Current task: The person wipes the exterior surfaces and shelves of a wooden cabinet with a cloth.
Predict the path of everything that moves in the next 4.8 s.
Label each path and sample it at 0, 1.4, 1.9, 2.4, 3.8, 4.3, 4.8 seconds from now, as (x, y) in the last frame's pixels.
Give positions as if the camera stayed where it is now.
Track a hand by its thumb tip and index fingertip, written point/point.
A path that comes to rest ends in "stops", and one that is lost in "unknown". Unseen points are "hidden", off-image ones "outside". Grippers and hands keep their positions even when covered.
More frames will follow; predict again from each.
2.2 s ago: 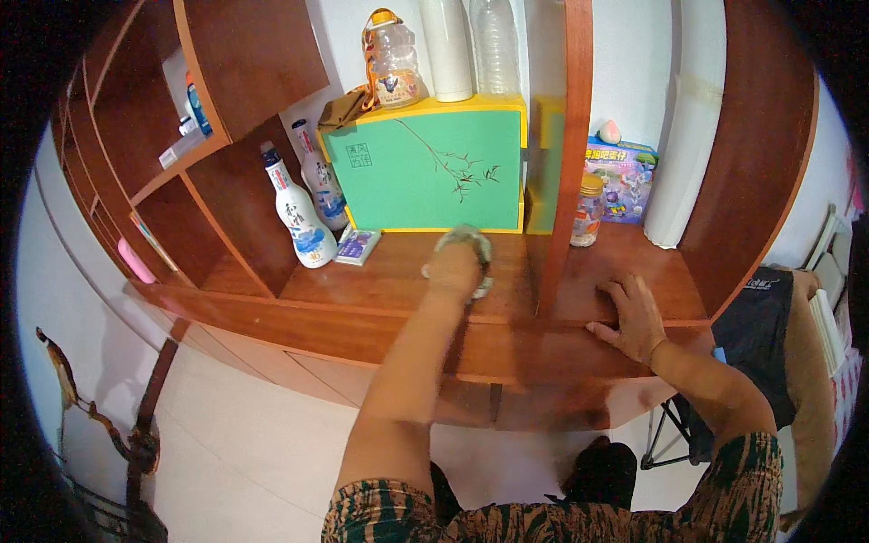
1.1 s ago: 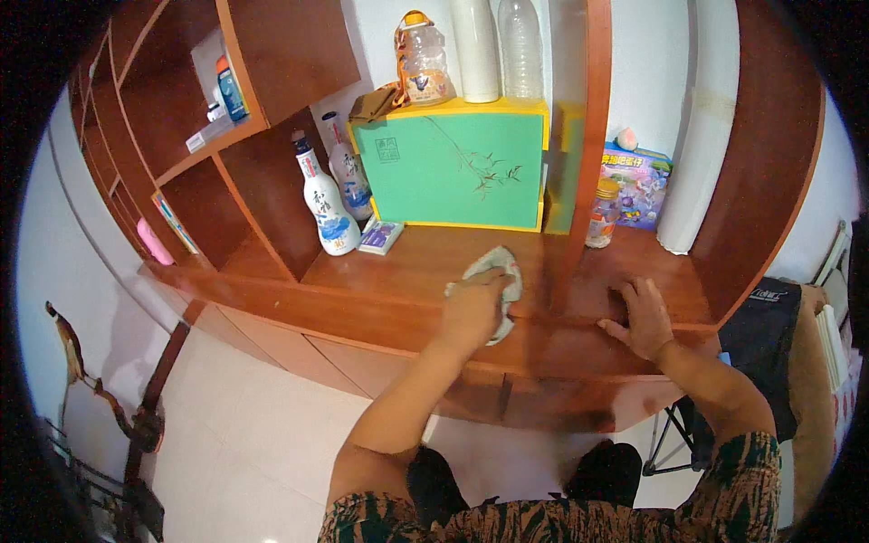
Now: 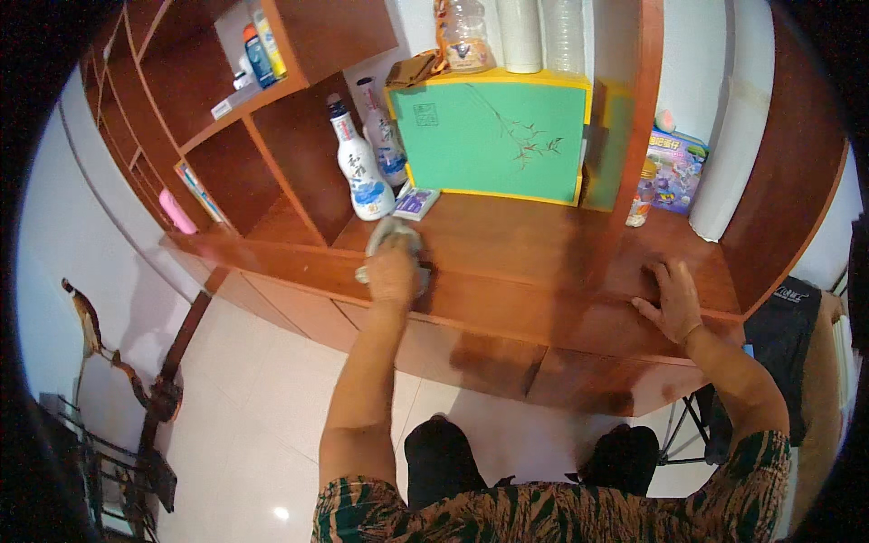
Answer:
pale green cleaning cloth: (394, 251) (356, 313) (371, 324) (409, 361) (521, 401) (525, 349) (499, 345)
left hand: (406, 253)/(407, 245) (354, 312)/(333, 305) (376, 325)/(351, 316) (396, 362)/(389, 359) (508, 394)/(517, 388) (513, 342)/(523, 330) (519, 352)/(477, 338)
right hand: (638, 301)/(651, 263) (560, 348)/(550, 297) (562, 346)/(551, 294) (573, 348)/(563, 294) (561, 354)/(546, 299) (558, 343)/(551, 294) (557, 346)/(546, 295)

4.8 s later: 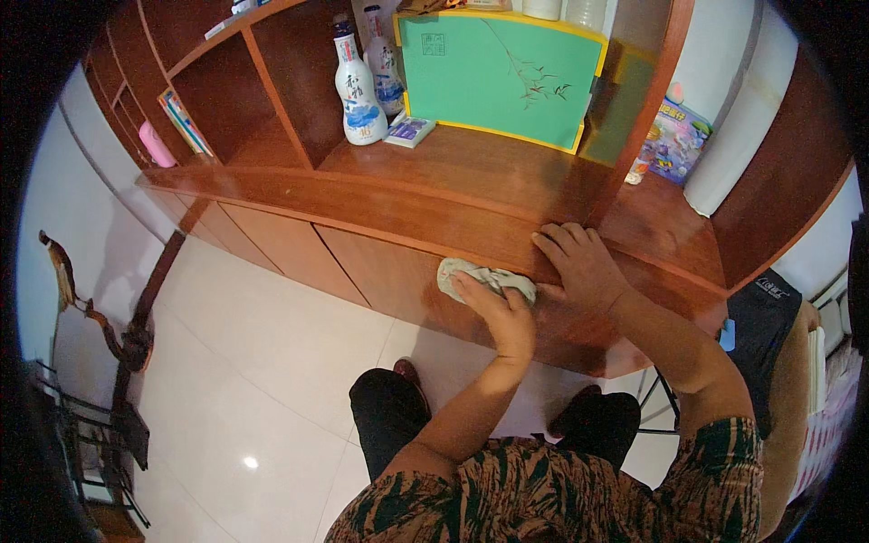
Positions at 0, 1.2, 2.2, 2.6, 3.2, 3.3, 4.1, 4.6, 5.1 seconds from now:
pale green cleaning cloth: (485, 282) (366, 269) (418, 330) (418, 306) (425, 286) (427, 298) (465, 337) (480, 295) (488, 332)
left hand: (504, 292)/(463, 272) (369, 276)/(345, 259) (404, 323)/(408, 319) (421, 307)/(401, 302) (444, 297)/(407, 282) (439, 309)/(407, 296) (457, 318)/(468, 313) (492, 296)/(453, 283) (497, 338)/(473, 325)
right hand: (545, 289)/(540, 235) (550, 291)/(544, 236) (571, 298)/(555, 240) (561, 297)/(551, 240) (553, 289)/(546, 234) (553, 291)/(545, 236) (559, 297)/(548, 238) (546, 286)/(538, 234) (552, 287)/(544, 233)

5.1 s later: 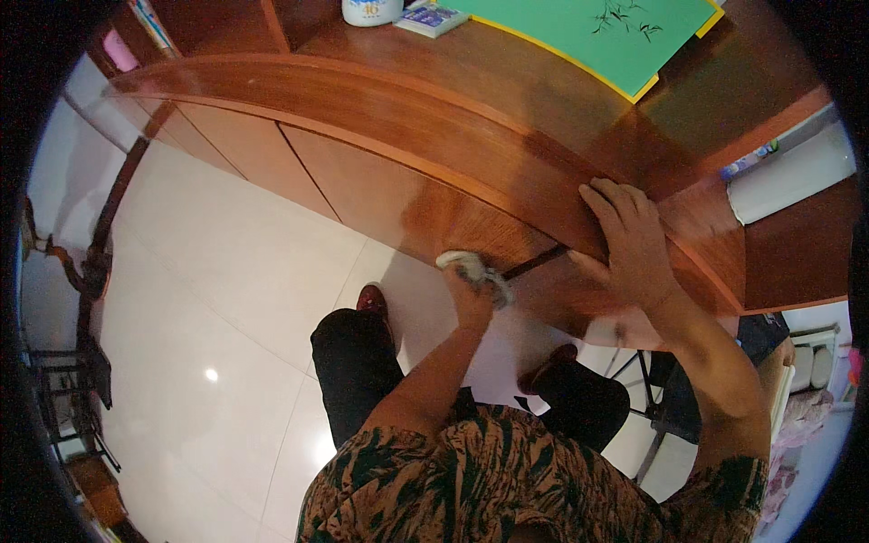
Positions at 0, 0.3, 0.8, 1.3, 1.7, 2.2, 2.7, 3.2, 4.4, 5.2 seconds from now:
pale green cleaning cloth: (475, 273) (461, 281) (448, 278) (348, 231) (438, 282) (467, 267) (337, 192) (391, 190) (507, 152) (305, 58)
left hand: (484, 280)/(460, 261) (453, 273)/(446, 273) (424, 261)/(433, 253) (337, 222)/(335, 217) (431, 264)/(438, 260) (456, 251)/(467, 243) (338, 182)/(326, 158) (399, 199)/(366, 172) (501, 192)/(515, 161) (310, 60)/(308, 43)
right hand: (579, 252)/(589, 186) (585, 263)/(596, 191) (586, 266)/(592, 191) (588, 271)/(592, 194) (574, 262)/(579, 188) (569, 258)/(581, 195) (581, 273)/(595, 215) (619, 285)/(630, 235) (612, 283)/(623, 232) unknown

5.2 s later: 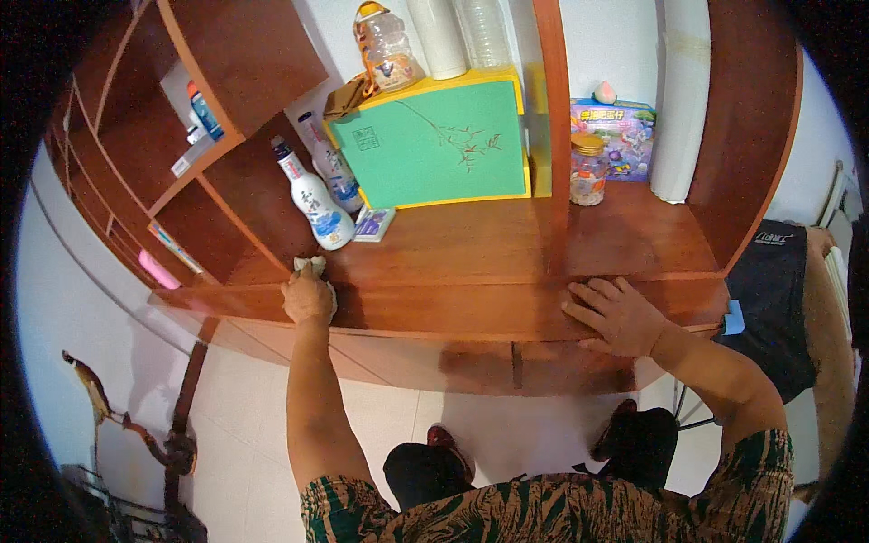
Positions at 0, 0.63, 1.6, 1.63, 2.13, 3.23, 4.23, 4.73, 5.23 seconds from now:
pale green cleaning cloth: (314, 278) (432, 270) (499, 266) (493, 270) (539, 294) (336, 301) (484, 295) (482, 299) (314, 298)
left hand: (318, 280)/(311, 266) (438, 270)/(441, 257) (495, 296)/(514, 269) (489, 303)/(506, 276) (539, 334)/(558, 304) (339, 315)/(340, 294) (496, 317)/(500, 291) (482, 316)/(491, 295) (314, 300)/(312, 288)

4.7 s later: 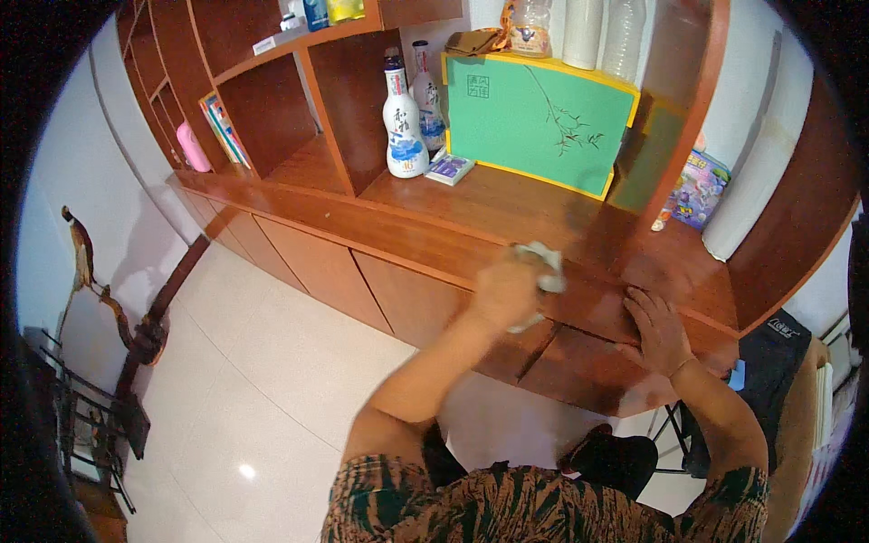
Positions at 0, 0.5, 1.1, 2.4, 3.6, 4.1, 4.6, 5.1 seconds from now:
pale green cleaning cloth: (538, 276) (362, 219) (472, 244) (396, 290) (346, 257) (375, 303) (322, 216) (448, 237)
left hand: (533, 291)/(546, 275) (362, 221)/(363, 209) (488, 268)/(484, 254) (401, 302)/(377, 290) (364, 274)/(338, 250) (373, 300)/(362, 293) (324, 224)/(319, 210) (457, 250)/(452, 237)
right hand: (620, 348)/(632, 299) (625, 349)/(635, 302) (609, 344)/(617, 314) (520, 302)/(500, 251) (528, 306)/(503, 255) (514, 308)/(499, 259) (503, 309)/(494, 260) (496, 303)/(489, 258)

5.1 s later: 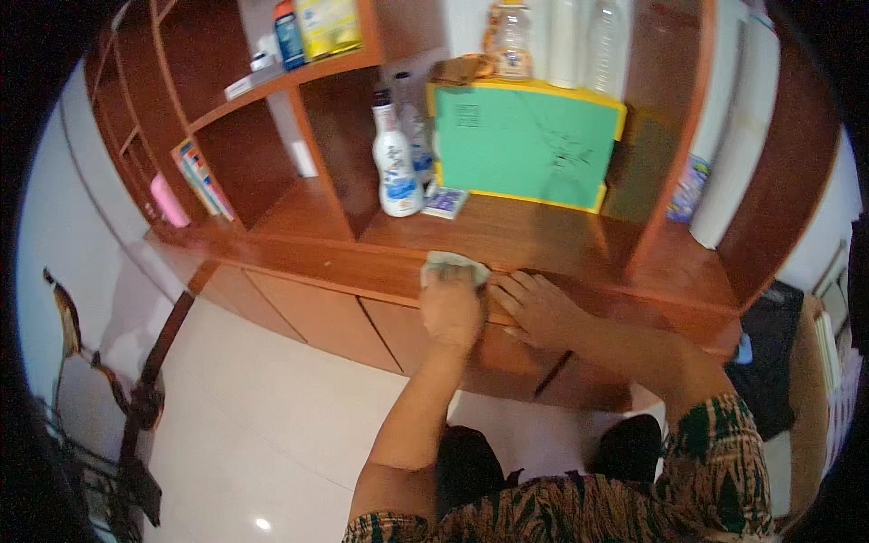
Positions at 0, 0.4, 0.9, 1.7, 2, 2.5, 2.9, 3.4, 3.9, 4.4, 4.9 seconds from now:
pale green cleaning cloth: (454, 271) (448, 270) (449, 271) (544, 278) (463, 249) (471, 206) (569, 227) (587, 262) (466, 248) (380, 236) (401, 252)
left hand: (464, 284)/(457, 271) (453, 288)/(454, 270) (454, 293)/(456, 270) (529, 296)/(539, 264) (460, 245)/(456, 235) (473, 209)/(463, 212) (570, 228)/(561, 226) (581, 276)/(585, 260) (459, 249)/(458, 239) (381, 230)/(367, 232) (395, 261)/(396, 247)
right hand: (511, 329)/(498, 287) (622, 355)/(628, 319) (663, 353)/(681, 312) (664, 356)/(683, 320) (664, 357)/(684, 320) (665, 362)/(683, 324) (664, 361)/(684, 320) stops

